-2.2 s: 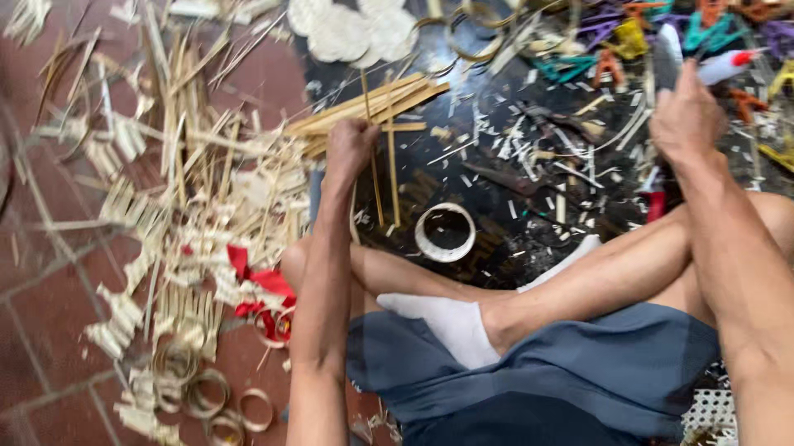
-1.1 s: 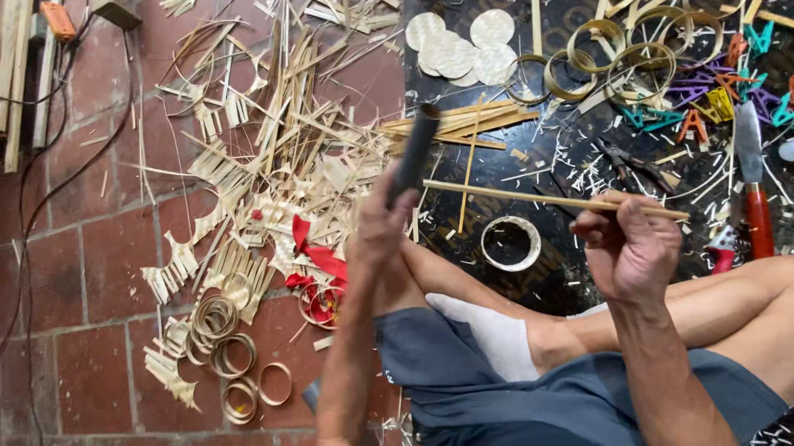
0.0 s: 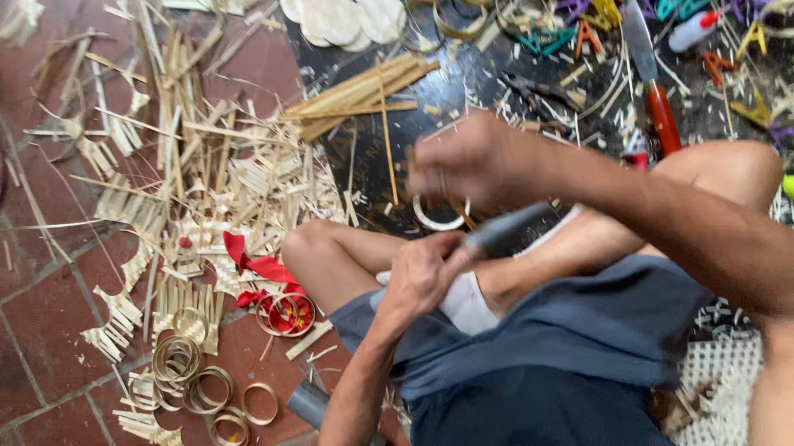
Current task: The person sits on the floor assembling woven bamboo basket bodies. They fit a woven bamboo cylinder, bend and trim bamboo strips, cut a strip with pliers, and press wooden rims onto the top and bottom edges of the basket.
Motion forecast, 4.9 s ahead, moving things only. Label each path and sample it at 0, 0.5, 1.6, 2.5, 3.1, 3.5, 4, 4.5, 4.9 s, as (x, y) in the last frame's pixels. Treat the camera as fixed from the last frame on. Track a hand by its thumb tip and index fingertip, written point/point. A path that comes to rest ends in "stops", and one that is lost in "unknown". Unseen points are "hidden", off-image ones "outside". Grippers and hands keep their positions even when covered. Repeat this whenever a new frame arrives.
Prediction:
gray plastic pipe: (486, 239) (498, 268) (485, 311) (263, 247) (279, 262) stops
thin bamboo strip: (428, 198) (494, 282) (482, 309) (405, 236) (358, 250) (403, 250) (404, 245) (399, 256) (398, 254)
dark metal pliers: (540, 93) (540, 93) (540, 93) (540, 93) (540, 93) (537, 98) (584, 15) (476, 239) (473, 244)
left hand: (466, 253)/(462, 244) (479, 260)/(507, 274) (469, 297)/(499, 295) (263, 241)/(264, 246) (360, 261)/(368, 239) (400, 260)/(404, 250) (408, 243)/(413, 231) (438, 243)/(443, 233) (443, 241)/(447, 230)
right hand: (437, 188)/(444, 191) (539, 217)/(535, 230) (484, 307)/(478, 266) (417, 233)/(416, 241) (625, 131)/(639, 121) (542, 106)/(559, 89) (597, 18)/outside (493, 262)/(468, 231) (495, 265)/(472, 224)

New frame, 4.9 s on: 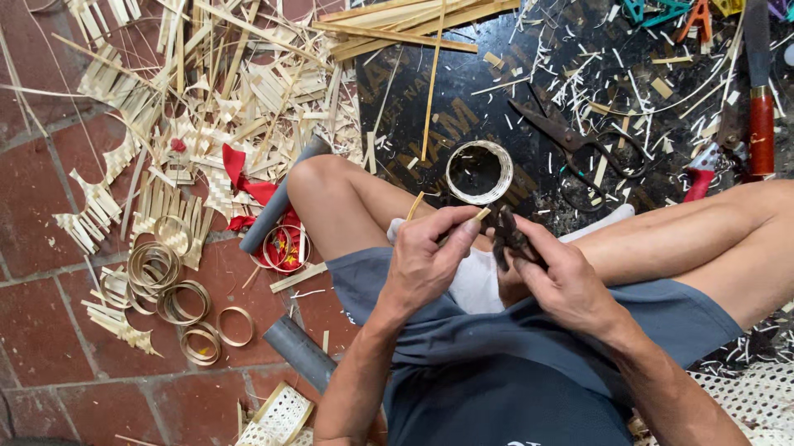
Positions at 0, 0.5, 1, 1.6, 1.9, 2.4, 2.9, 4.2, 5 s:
thin bamboo strip: (419, 227) (430, 233) (411, 241) (406, 262) (417, 261) (403, 250) (401, 234) (416, 240) (409, 236)
dark metal pliers: (512, 240) (507, 257) (480, 284) (483, 282) (510, 279) (525, 278) (527, 252) (502, 296) (493, 294)
left hand: (474, 225)/(480, 213) (474, 240)/(473, 236) (448, 262)/(447, 263) (417, 237)/(420, 238) (417, 216)/(411, 214) (345, 179)/(368, 167) (455, 235)/(461, 220) (459, 280)/(458, 279) (448, 271)/(444, 273)
right hand: (518, 260)/(506, 211) (492, 271)/(485, 238) (482, 294)/(456, 279) (480, 304)/(463, 287) (504, 289)/(489, 257) (528, 283)/(520, 248) (507, 265)/(513, 216) (491, 308)/(462, 298) (470, 308)/(455, 293)

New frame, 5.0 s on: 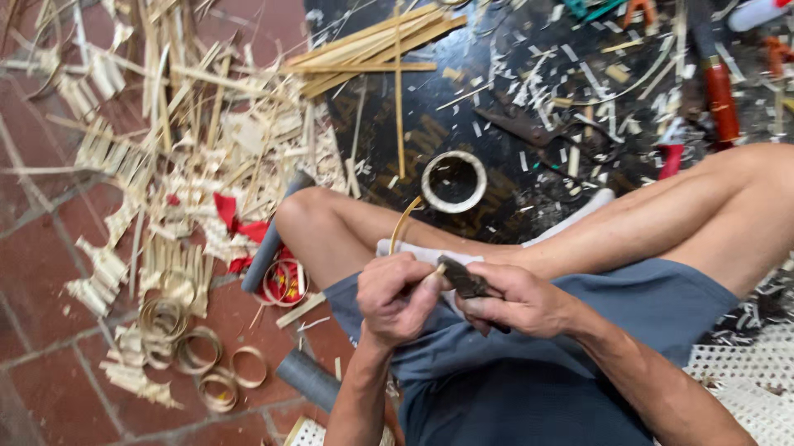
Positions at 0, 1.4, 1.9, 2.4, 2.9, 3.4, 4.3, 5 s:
thin bamboo strip: (393, 245) (585, 149) (582, 187) (510, 194) (462, 157) (464, 157) (455, 172) (450, 170)
dark metal pliers: (471, 287) (574, 54) stops
left hand: (436, 274)/(433, 276) (490, 190)/(470, 187) (431, 209)/(434, 198) (407, 237)/(413, 223) (461, 229)/(468, 217) (459, 229)/(468, 216) (452, 223)/(451, 220) (442, 232)/(448, 227)
right hand: (467, 307)/(451, 295) (736, 158)/(712, 153) (731, 189)/(699, 183) (614, 172)/(582, 165) (506, 221)/(498, 212) (503, 224)/(492, 213) (481, 232)/(486, 226) (451, 222)/(456, 220)

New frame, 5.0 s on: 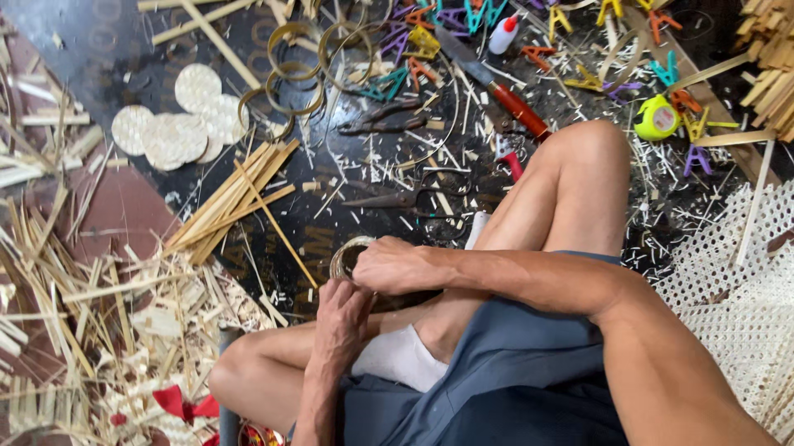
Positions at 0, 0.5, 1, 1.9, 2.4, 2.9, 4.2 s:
thin bamboo strip: (351, 244) (333, 265) (331, 258) hidden hidden hidden (398, 316)
woven bamboo cylinder: (357, 263) (350, 269) (344, 271) (334, 294) (339, 292) (343, 289) (388, 306)
left hand: (370, 300)/(371, 294) (368, 306)/(375, 287) (354, 311)/(357, 301) unknown
right hand: (378, 284)/(382, 280) (362, 296)/(354, 286) (353, 294)/(354, 290) (320, 313)/(328, 309) unknown

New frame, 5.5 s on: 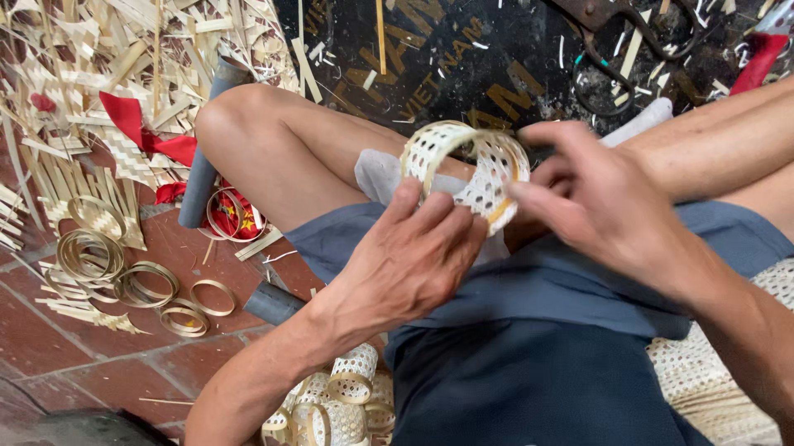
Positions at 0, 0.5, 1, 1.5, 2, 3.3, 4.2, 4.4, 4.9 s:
thin bamboo strip: (478, 134) (450, 187) (447, 197) (441, 186) (446, 197) (442, 203) (412, 136) (397, 135) (395, 156)
woven bamboo cylinder: (464, 177) (447, 187) (444, 194) (441, 192) (443, 197) (442, 206) (418, 178) (402, 175) (402, 187)
left hand: (464, 258)/(474, 220) (431, 292)/(434, 271) (432, 285)/(423, 285) (433, 282)/(436, 269) (438, 287)/(440, 280) (427, 277)/(437, 254) (422, 240)/(430, 216) (412, 230)/(414, 215) (408, 242)/(409, 230)
right hand: (507, 184)/(511, 152) (492, 266)/(500, 258) (473, 279)/(472, 273) (467, 257)/(465, 250) (473, 267)/(467, 262) (487, 259)/(473, 242) (474, 232)/(471, 209) (450, 230)/(448, 208) (448, 245)/(437, 222)

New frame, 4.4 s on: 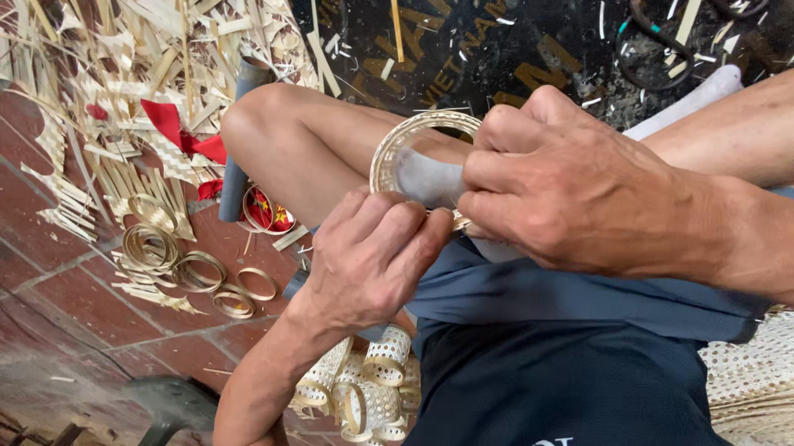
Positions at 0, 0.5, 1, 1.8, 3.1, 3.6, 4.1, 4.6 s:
thin bamboo strip: (422, 123) (422, 145) (428, 178) (436, 202) (436, 167) (489, 246) (470, 248) (448, 45)
woven bamboo cylinder: (429, 167) (431, 178) (430, 189) (434, 201) (438, 190) (464, 201) (455, 202) outside
left hand: (442, 227)/(443, 211) (438, 238)/(439, 226) (427, 258)/(431, 232) (431, 275)/(433, 239) (400, 276)/(412, 244) (441, 231)/(399, 190) (419, 187)/(417, 163) outside
right hand: (484, 227)/(482, 203) (482, 242)/(470, 217) (489, 257)/(465, 225) (496, 268)/(473, 241) (492, 260)/(461, 231) (503, 173)/(499, 156) (471, 154)/(491, 155) outside

